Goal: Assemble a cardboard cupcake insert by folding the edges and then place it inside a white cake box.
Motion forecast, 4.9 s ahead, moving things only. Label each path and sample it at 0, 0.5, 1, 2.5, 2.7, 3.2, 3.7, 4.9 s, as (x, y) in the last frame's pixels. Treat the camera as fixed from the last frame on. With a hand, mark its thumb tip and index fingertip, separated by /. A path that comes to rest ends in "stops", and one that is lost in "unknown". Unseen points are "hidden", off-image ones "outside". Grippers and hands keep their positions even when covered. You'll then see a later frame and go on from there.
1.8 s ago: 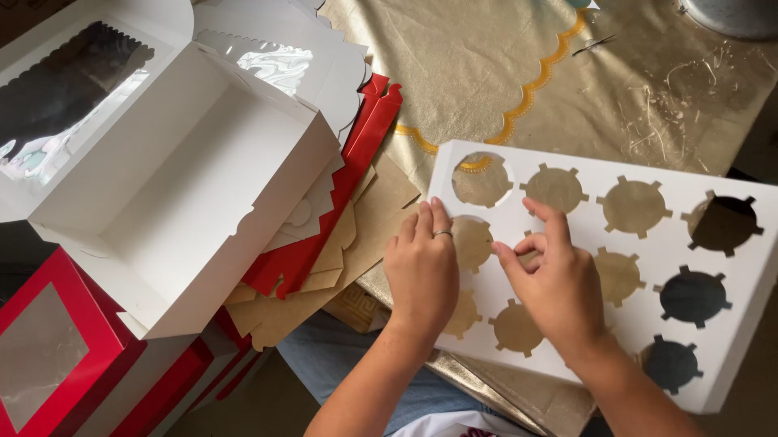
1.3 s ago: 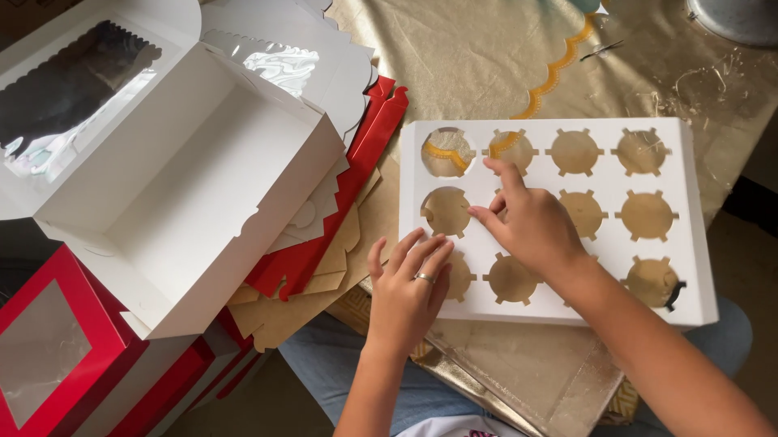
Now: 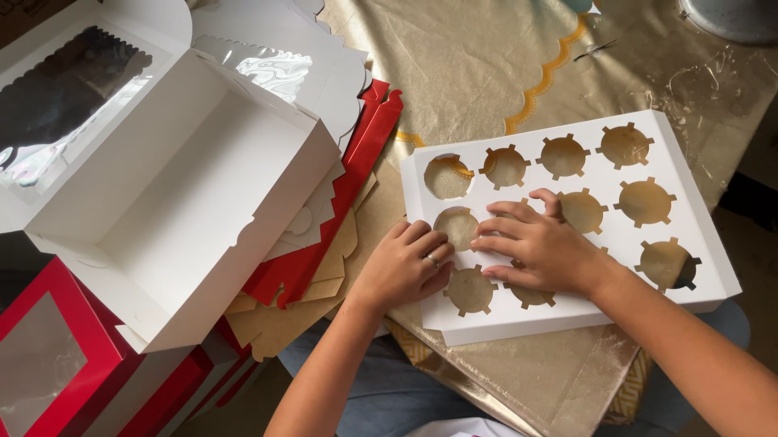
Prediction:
white cardboard cupcake insert: (548, 217) (549, 222) (553, 226) (550, 234) (543, 234) (540, 245) (545, 248) (547, 244)
left hand: (450, 268)/(448, 254) (451, 278)/(447, 255) (476, 273)/(461, 256) (480, 263)/(467, 246) (473, 262)/(461, 243) (470, 271)/(462, 251) (470, 267)/(459, 251) (471, 265)/(457, 248)

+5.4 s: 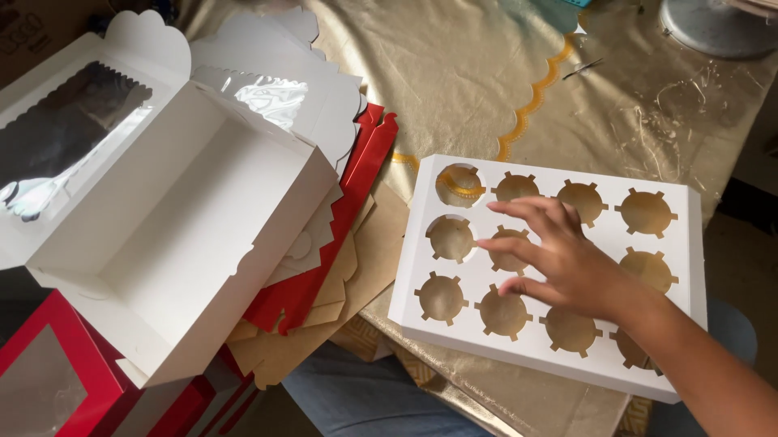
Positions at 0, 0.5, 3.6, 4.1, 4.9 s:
white cardboard cupcake insert: (543, 256) (548, 247) (531, 212) (531, 211) (532, 203)
left hand: (461, 369)/(439, 316) outside/(334, 382) unknown
right hand: (498, 295)/(479, 246) (505, 357)/(522, 282) (539, 342)/(559, 289) (535, 332)/(553, 284) (516, 308)/(469, 283)

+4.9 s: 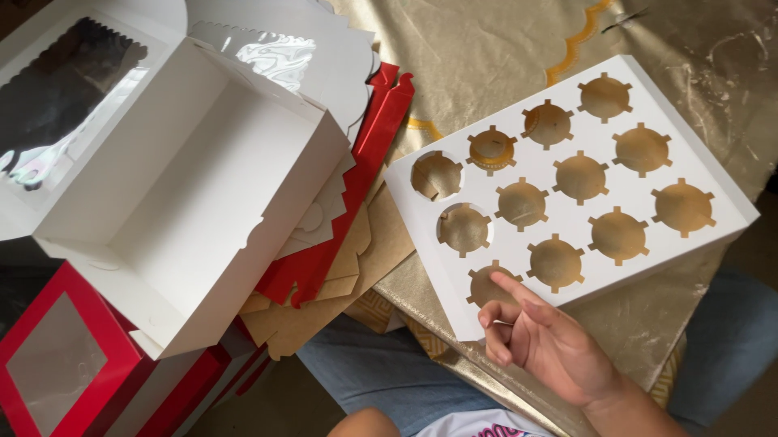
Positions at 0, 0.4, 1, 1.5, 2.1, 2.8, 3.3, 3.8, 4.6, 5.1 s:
white cardboard cupcake insert: (551, 191) (544, 200) (544, 208) (541, 206) (537, 205) (539, 204) (540, 206) (520, 201) stops
right hand: (531, 304)/(481, 275) (526, 303)/(474, 275) (520, 317)/(469, 283) (518, 307)/(469, 279) (513, 301)/(474, 284) (514, 308)/(469, 283) (501, 318)/(460, 289) (502, 328)/(453, 289) (504, 311)/(465, 283) (502, 314)/(469, 287)

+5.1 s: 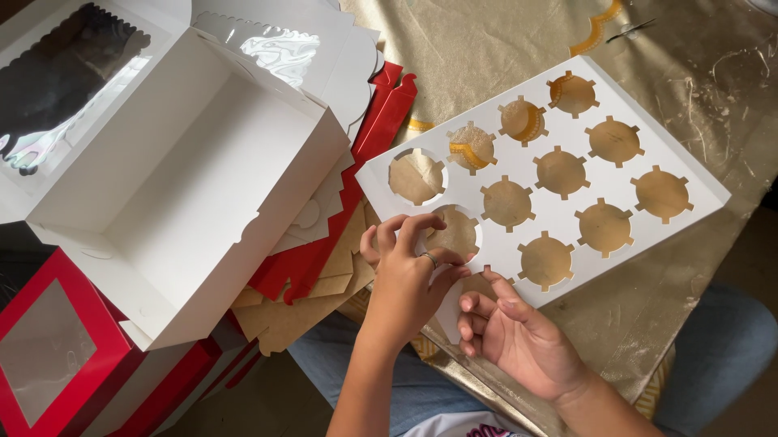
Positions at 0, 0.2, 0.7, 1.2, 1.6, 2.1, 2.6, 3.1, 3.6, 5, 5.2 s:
white cardboard cupcake insert: (534, 188) (542, 191) (549, 195) (527, 184) (521, 186) (515, 184) (517, 179) (534, 181) (532, 189) (547, 195) (557, 199)
left hand: (466, 273)/(462, 263) (458, 270)/(457, 248) (446, 298)/(453, 264) (459, 306)/(459, 282) (463, 301)/(454, 286) (454, 294)/(456, 274) (397, 297)/(410, 293) (438, 295)/(441, 281) (433, 295)/(436, 284) (425, 257)/(431, 243) (429, 244)/(435, 230)
right hand: (507, 300)/(475, 273) (511, 300)/(481, 272) (534, 292)/(490, 286) (556, 278)/(503, 286) (563, 279)/(504, 289) (566, 275)/(502, 282) (574, 284)/(501, 280) (552, 325)/(489, 295) (553, 327)/(488, 298) (564, 293)/(564, 277) (570, 305)/(570, 295)

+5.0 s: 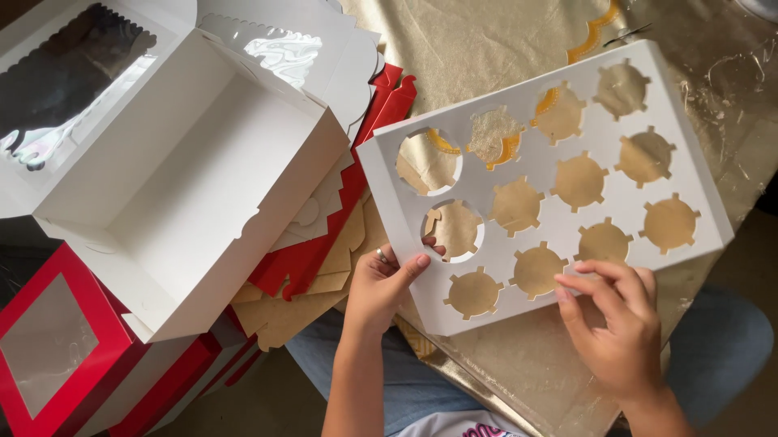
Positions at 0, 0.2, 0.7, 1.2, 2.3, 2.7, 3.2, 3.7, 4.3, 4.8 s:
white cardboard cupcake insert: (547, 194) (557, 198) (561, 194) (559, 194) (537, 200) (533, 201) (536, 199) (548, 199) (518, 199) (516, 199)
left hand: (426, 256)/(431, 242) (429, 243)/(436, 229) (440, 238)/(446, 224) (437, 236)/(442, 223) (402, 227)/(411, 201) (406, 227)/(402, 202) (407, 226)/(397, 201) (375, 220)/(422, 206) (349, 254)/(431, 242) (437, 256)/(446, 229)
right hand: (564, 292)/(564, 276) (570, 304)/(570, 294) (571, 308)/(570, 301) (578, 300)/(578, 292) (506, 324)/(511, 276) (508, 323)/(505, 286) (516, 321)/(514, 281) (548, 329)/(556, 295) (513, 333)/(524, 298) (508, 332)/(522, 296)

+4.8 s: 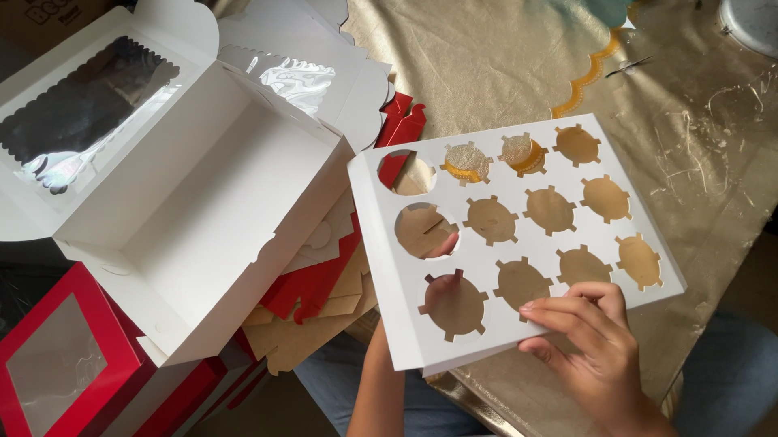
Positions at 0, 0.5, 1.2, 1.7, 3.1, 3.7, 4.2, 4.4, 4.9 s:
white cardboard cupcake insert: (521, 215) (530, 214) (526, 216) (539, 212) (570, 197) (572, 198) (570, 199) (571, 199) (563, 200)
left hand: (443, 269)/(452, 243) (461, 275)/(463, 238) (457, 276)/(440, 215) (459, 273)/(443, 215) (437, 290)/(454, 273) (438, 287)/(453, 272) (437, 288)/(452, 272) (435, 283)/(455, 270) (475, 341)/(474, 289)
right hand: (516, 345)/(529, 309) (517, 344)/(530, 309) (512, 344)/(522, 311) (522, 331)/(532, 305) (535, 311)/(548, 287) (537, 308)/(549, 287) (535, 310)/(548, 288) (535, 309)/(548, 287) (526, 307)/(540, 287)

